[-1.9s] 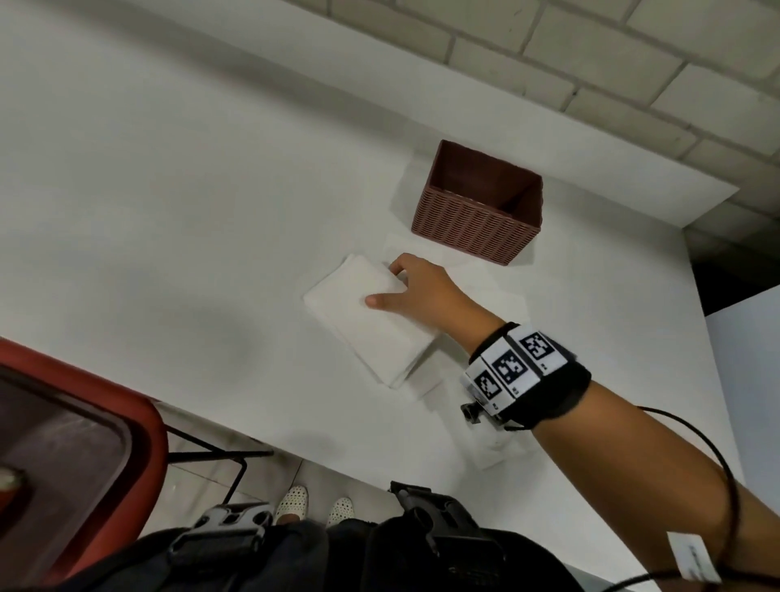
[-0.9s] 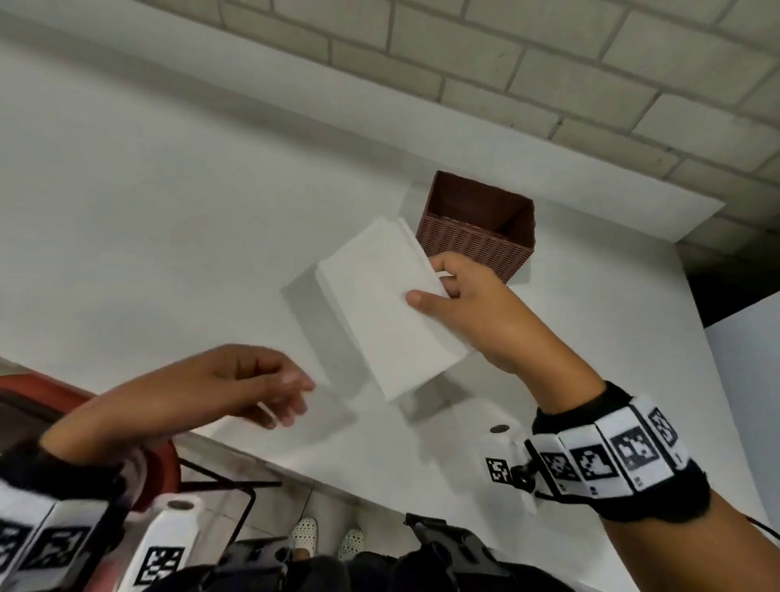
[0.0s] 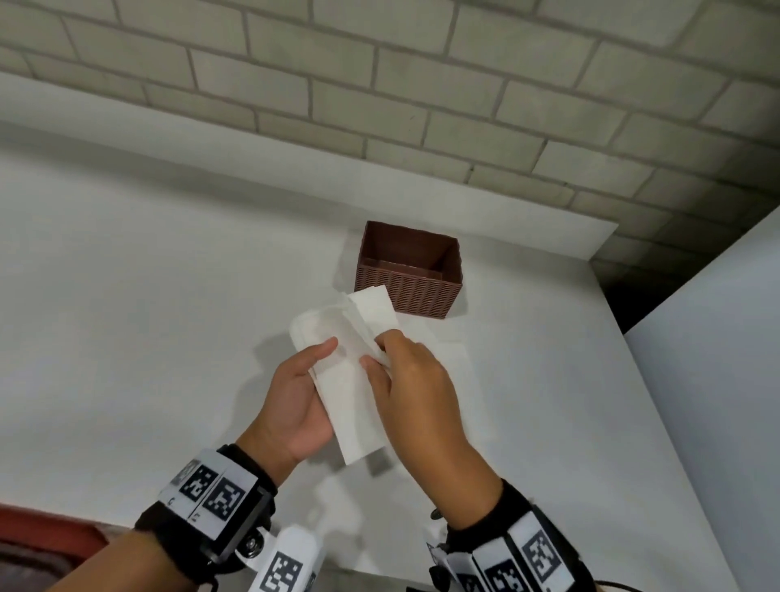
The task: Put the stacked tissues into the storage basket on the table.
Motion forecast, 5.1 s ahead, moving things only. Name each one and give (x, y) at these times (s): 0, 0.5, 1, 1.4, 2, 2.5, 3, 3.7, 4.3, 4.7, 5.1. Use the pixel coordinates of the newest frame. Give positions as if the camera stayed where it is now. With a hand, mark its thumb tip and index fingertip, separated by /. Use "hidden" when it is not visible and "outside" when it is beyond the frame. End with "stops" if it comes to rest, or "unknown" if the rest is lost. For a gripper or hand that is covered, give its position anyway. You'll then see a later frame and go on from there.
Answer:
stack of white tissues: (350, 370) (349, 364) (341, 376) (338, 383) (323, 378) (305, 385) (285, 362) (272, 365) (292, 359) (310, 356) (312, 360)
loose white tissues: hidden hidden hidden hidden (447, 445) (444, 442) (404, 423) (386, 419) (427, 373) (462, 369) (454, 381)
left hand: (341, 342)/(374, 326) (345, 336)/(374, 323) (352, 338)/(377, 328) (342, 358)/(365, 351) (319, 356)/(327, 345) (300, 365)/(308, 352) (275, 344)/(278, 333) (263, 347)/(268, 335) (283, 342)/(288, 329) (303, 337)/(309, 325) (305, 342)/(311, 332)
right hand: (358, 354)/(371, 344) (364, 336)/(376, 330) (358, 330)/(369, 290) (340, 392)/(364, 357) (450, 448)/(476, 417) (445, 435)/(465, 434) (393, 405)/(379, 386) (374, 417)/(358, 378) (407, 372)/(414, 361) (461, 368)/(461, 363) (454, 367)/(463, 370)

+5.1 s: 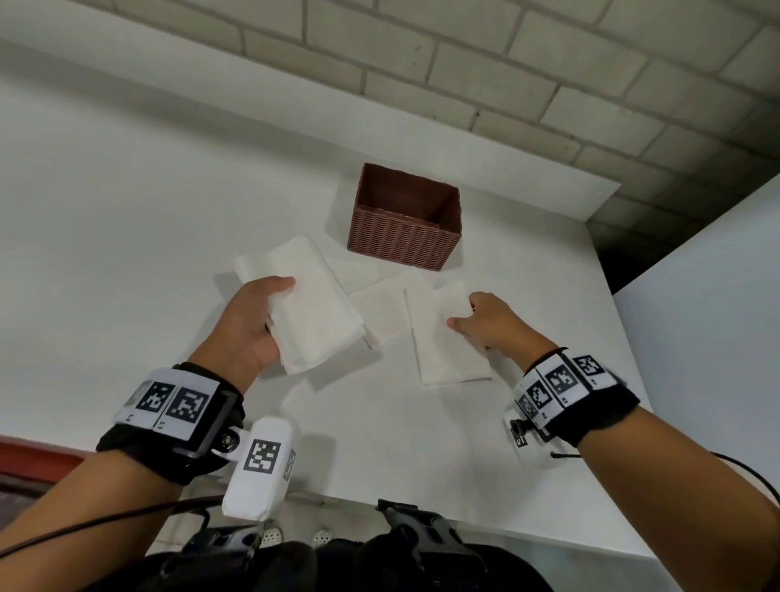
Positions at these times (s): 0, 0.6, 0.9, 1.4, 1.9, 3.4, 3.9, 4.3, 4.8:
stack of white tissues: (306, 303) (304, 305) (305, 300) (267, 285) (249, 294) (266, 297) (260, 300) (265, 303) (288, 297)
loose white tissues: (445, 333) (446, 339) (445, 338) (425, 310) (387, 313) (397, 258) (360, 296) (359, 305) (364, 303)
left hand: (299, 283)/(305, 274) (298, 286)/(302, 273) (300, 281)/(304, 269) (257, 267)/(262, 255) (236, 277)/(243, 264) (255, 277)/(258, 265) (249, 283)/(252, 269) (254, 287)/(258, 274) (279, 286)/(281, 269)
right hand: (448, 317)/(457, 321) (439, 327)/(471, 327) (441, 327)/(459, 329) (422, 293)/(419, 296) (382, 299)/(375, 293) (390, 249)/(393, 242) (362, 289)/(372, 287) (354, 290)/(377, 277) (362, 293)/(373, 284)

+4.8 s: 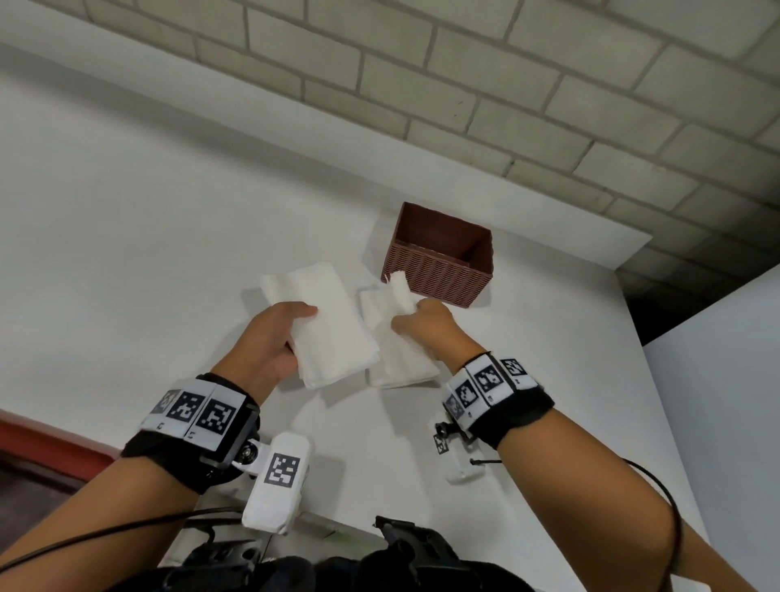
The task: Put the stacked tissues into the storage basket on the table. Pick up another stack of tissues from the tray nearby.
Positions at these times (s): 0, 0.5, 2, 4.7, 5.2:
stack of white tissues: (325, 323) (372, 307) (408, 345) hidden (423, 268)
loose white tissues: (395, 334) (379, 305) hidden hidden hidden
left hand: (319, 313)/(321, 296) (355, 287)/(370, 275) (391, 353)/(381, 318) unknown
right hand: (394, 325)/(404, 317) (366, 286)/(376, 279) (413, 371)/(422, 343) unknown

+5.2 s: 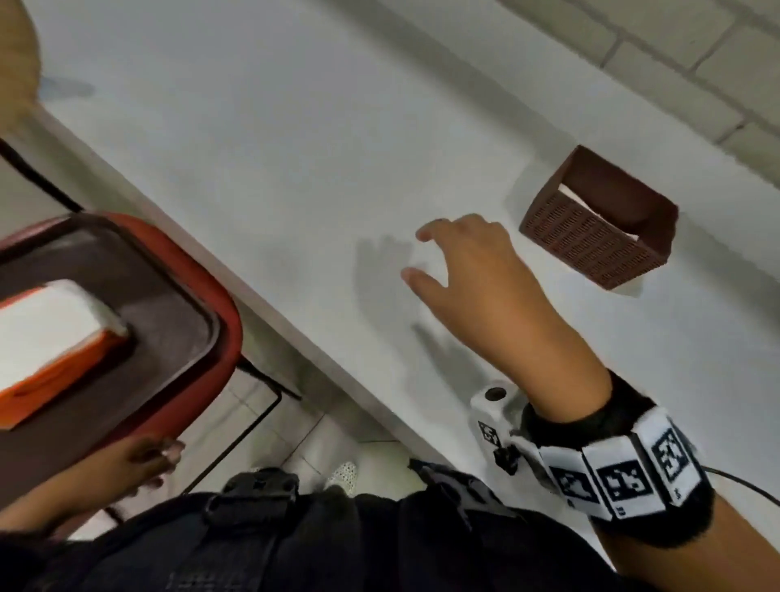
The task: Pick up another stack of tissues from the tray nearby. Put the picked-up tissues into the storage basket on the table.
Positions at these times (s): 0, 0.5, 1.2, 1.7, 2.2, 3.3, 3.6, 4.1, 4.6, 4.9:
thick stack of white tissues: (46, 330) (46, 330) (70, 332) (69, 331) outside (457, 287) (493, 332) (492, 340) (600, 236) (627, 189)

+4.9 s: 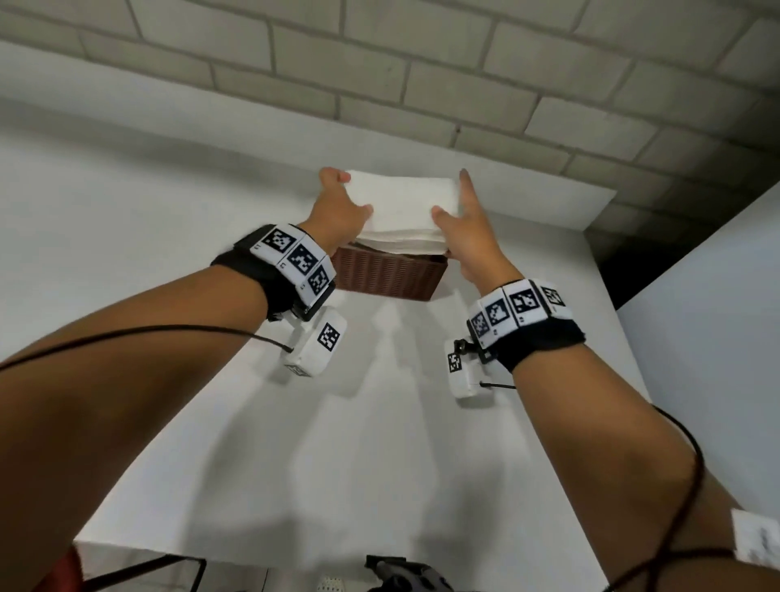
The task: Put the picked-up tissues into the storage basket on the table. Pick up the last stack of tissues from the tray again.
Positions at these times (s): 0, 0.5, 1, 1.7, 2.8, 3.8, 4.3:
thick stack of white tissues: (400, 212) (392, 227) hidden hidden (392, 226) stops
right hand: (432, 209)/(462, 169) (421, 217)/(433, 195) unknown

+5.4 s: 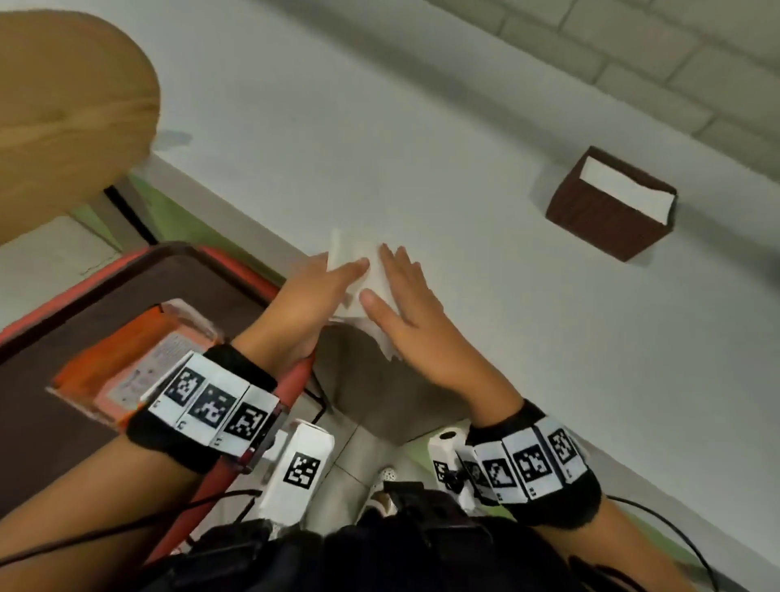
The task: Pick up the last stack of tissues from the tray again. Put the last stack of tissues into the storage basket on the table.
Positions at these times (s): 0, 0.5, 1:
thin stack of white tissues: (360, 283) (536, 319) (547, 324)
left hand: (365, 254)/(376, 256) (522, 292)/(537, 274) (532, 324)/(541, 267)
right hand: (353, 293)/(376, 242) (577, 336)/(583, 314) (578, 344)/(599, 323)

